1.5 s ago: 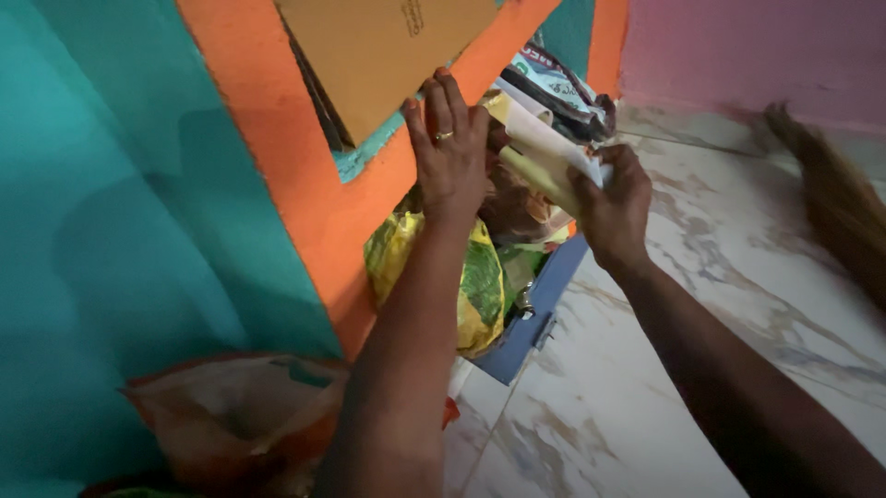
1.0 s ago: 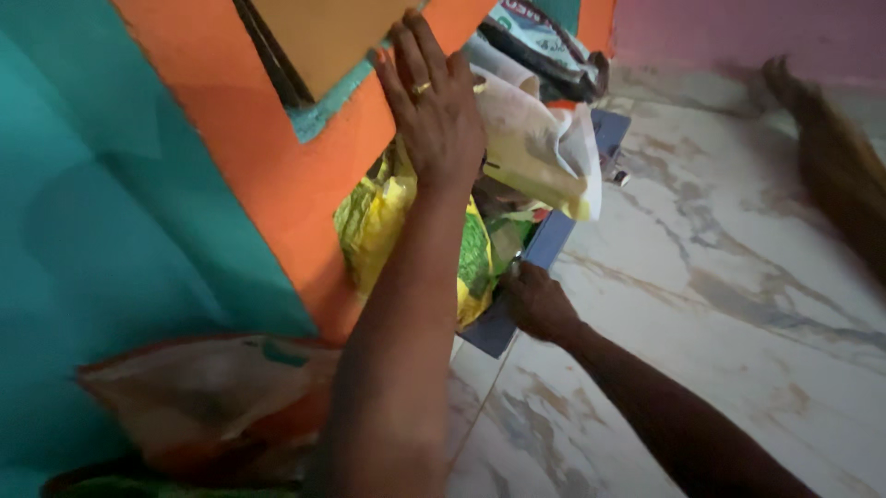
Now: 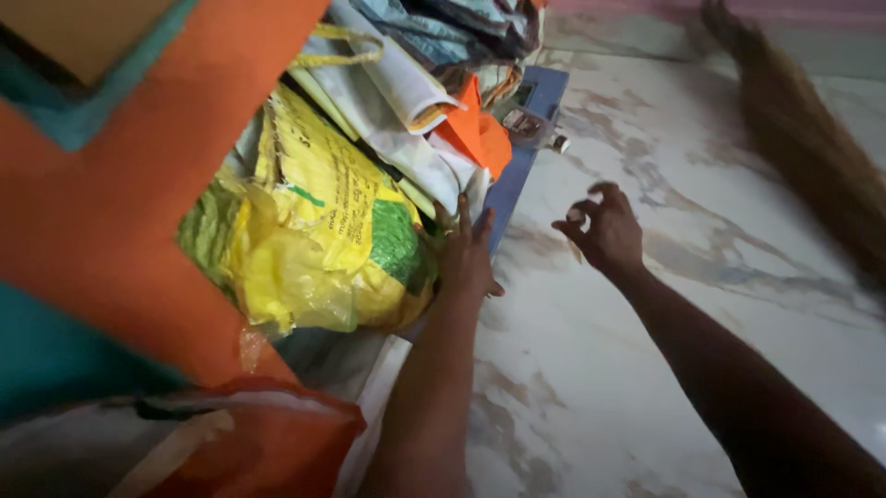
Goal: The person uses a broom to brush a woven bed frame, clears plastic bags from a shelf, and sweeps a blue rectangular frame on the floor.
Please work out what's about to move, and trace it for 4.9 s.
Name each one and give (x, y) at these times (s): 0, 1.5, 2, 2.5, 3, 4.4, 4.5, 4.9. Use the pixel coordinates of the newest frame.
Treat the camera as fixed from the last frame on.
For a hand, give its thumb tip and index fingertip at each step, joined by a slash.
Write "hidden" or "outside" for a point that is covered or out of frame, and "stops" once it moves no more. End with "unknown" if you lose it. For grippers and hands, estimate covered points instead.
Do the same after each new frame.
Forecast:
floral shopping bag with orange sides and white lining: (415, 131) (415, 131) (415, 131) (398, 137) (388, 137) (589, 224) (593, 238) (580, 253)
small clear bottle with dark cap: (530, 129) outside hidden hidden hidden hidden hidden hidden
left hand: (498, 294)/(489, 207) (490, 294)/(481, 226) (481, 288)/(474, 233) (474, 281)/(472, 239) (482, 272)/(478, 231) (471, 276)/(466, 258) (467, 272)/(462, 256) (538, 208)/(511, 195)
right hand: (558, 225)/(578, 218) (815, 251)/(846, 227) (637, 266)/(645, 242) (430, 219)/(453, 127) (421, 195)/(423, 102) (731, 244)/(726, 224) (716, 291)/(706, 276) (606, 411)/(630, 393)

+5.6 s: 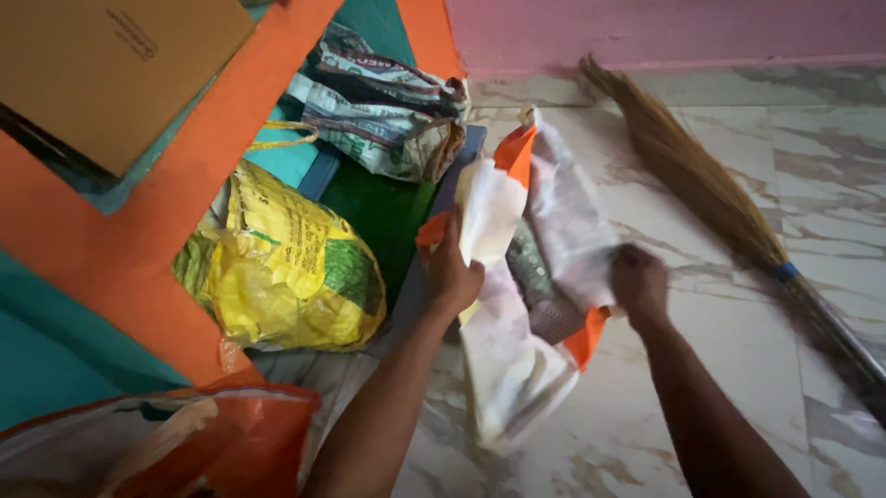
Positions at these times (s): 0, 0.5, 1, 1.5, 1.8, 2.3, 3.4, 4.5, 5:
floral shopping bag with orange sides and white lining: (533, 270) (568, 261) (550, 271) (563, 272) (567, 272) (535, 290) (538, 314) (684, 300) (806, 336)
left hand: (474, 263)/(449, 207) (476, 239)/(445, 183) (480, 274)/(449, 220) (478, 284)/(446, 230) (485, 292)/(457, 234) (468, 287)/(427, 234) (577, 297)/(557, 255) (640, 267)/(617, 268) (664, 302)/(617, 246)
right hand: (622, 254)/(617, 254) (711, 210)/(703, 210) (631, 239)/(619, 231) (721, 247)/(715, 207) (703, 238)/(698, 177) (612, 289)/(605, 244) (576, 270)/(587, 248) (700, 325)/(700, 322) (708, 380)/(708, 368)

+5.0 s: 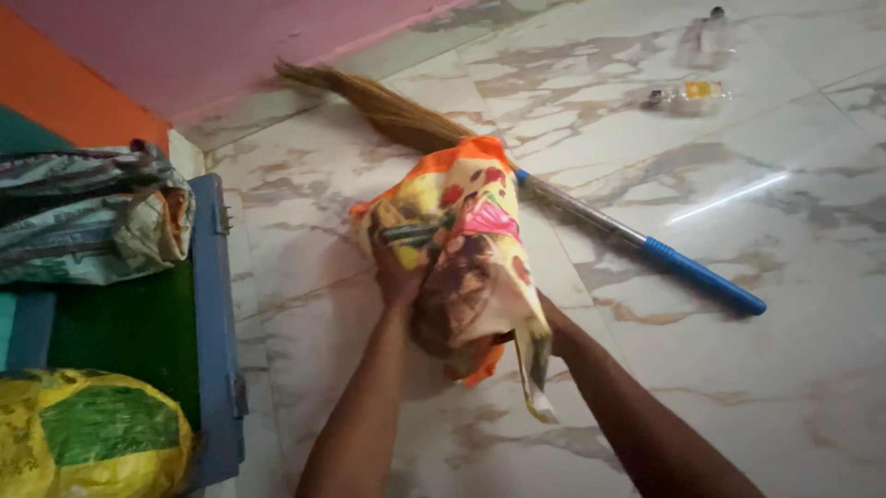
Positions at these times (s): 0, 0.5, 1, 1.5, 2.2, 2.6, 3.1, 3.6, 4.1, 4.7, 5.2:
floral shopping bag with orange sides and white lining: (457, 256) (658, 202) (610, 221) (263, 432) stops
yellow woven plastic bag: (83, 436) (83, 436) (83, 436) (83, 436) (54, 409) (33, 400) (133, 282) (236, 227) (492, 214) (529, 217) (675, 191)
grass broom with blue and steel handle: (415, 125) (454, 131) (388, 117) stops
left hand: (437, 251)/(375, 228) (633, 314)/(626, 260) (517, 300)/(508, 265) (250, 303)/(238, 285) outside (53, 401)/(30, 371) (153, 342)/(141, 317) (273, 292)/(271, 274) (462, 222)/(473, 209) (491, 187)/(458, 186) (638, 175)/(590, 166)
right hand: (491, 298)/(491, 286) (711, 217)/(708, 201) (664, 203)/(674, 207) (333, 268)/(328, 237) (150, 407)/(114, 361) (154, 376)/(126, 329) (151, 292)/(167, 254) (272, 226)/(271, 198) (528, 137)/(525, 139) (621, 162)/(625, 146) (670, 159)/(710, 107)

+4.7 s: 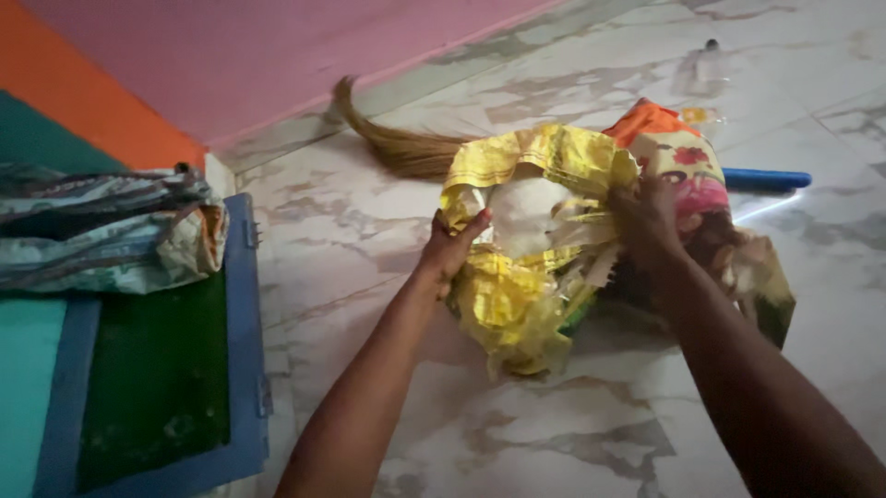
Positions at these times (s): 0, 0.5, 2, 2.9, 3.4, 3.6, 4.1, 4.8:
yellow woven plastic bag: (533, 242) (677, 218) hidden hidden hidden hidden hidden (605, 214)
folded grey-white printed sack: (118, 232) (118, 232) (118, 232) (118, 232) (134, 258) (128, 262) (134, 287) (260, 253)
left hand: (490, 216)/(461, 214) (632, 204)/(588, 195) (277, 391)/(206, 366) (255, 392)/(191, 359) (258, 393)/(195, 356) (258, 392)/(197, 357) (250, 395)/(194, 363) (261, 382)/(212, 357)
right hand: (614, 192)/(618, 177) (660, 190)/(697, 142) (248, 340)/(223, 291) (205, 330)/(166, 288) (214, 329)/(173, 293) (198, 319)/(165, 296) (236, 326)/(231, 298) (349, 283)/(358, 253)

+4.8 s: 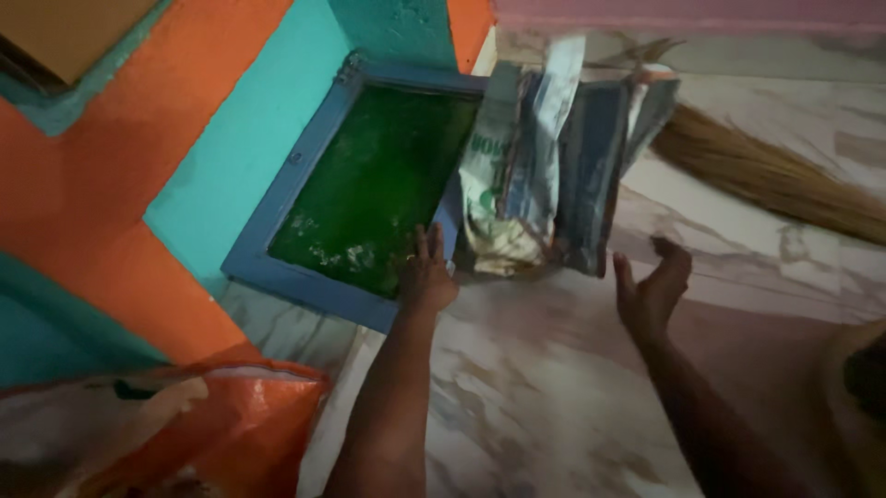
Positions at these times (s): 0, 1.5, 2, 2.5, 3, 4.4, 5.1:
folded grey-white printed sack: (554, 166) outside outside outside outside stops
blue window frame with green pane: (374, 187) (374, 187) (374, 187) (374, 187) (374, 187) (406, 162) (426, 173)
left hand: (452, 272)/(434, 221) outside outside outside outside (491, 278)/(450, 219) (493, 254)/(486, 248)
right hand: (611, 258)/(648, 239) outside outside outside outside (495, 271)/(472, 229) (507, 274)/(502, 254)

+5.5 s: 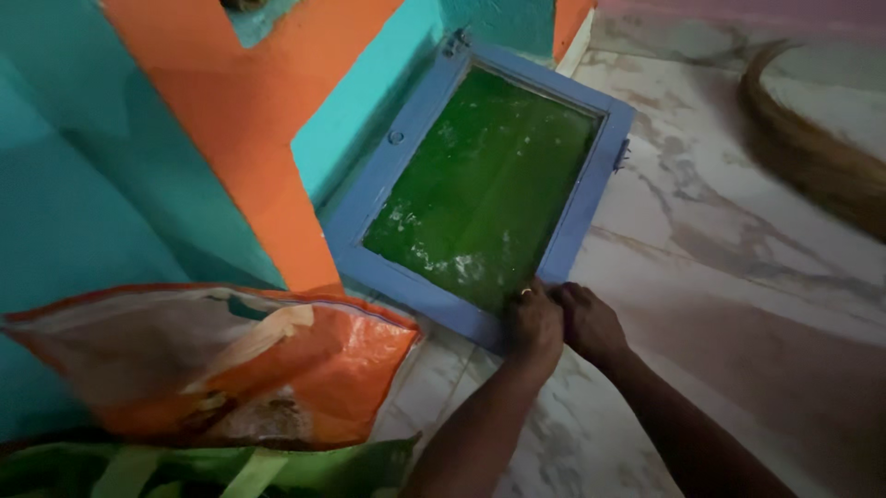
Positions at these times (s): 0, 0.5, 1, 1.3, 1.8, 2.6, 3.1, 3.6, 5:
blue window frame with green pane: (482, 187) (488, 192) (491, 191) (483, 182) (478, 180) (702, 209) outside outside outside
left hand: (543, 308)/(537, 291) (549, 313)/(547, 314) (441, 219)/(425, 184) (401, 215)/(355, 169) (408, 210)/(362, 180) (686, 205)/(627, 154) (765, 266)/(690, 207) outside outside
right hand: (558, 315)/(555, 291) (576, 327)/(557, 302) (554, 322)/(542, 283) (544, 327)/(532, 279) (547, 326)/(538, 284) (691, 318)/(684, 290) (765, 406)/(819, 338) outside outside

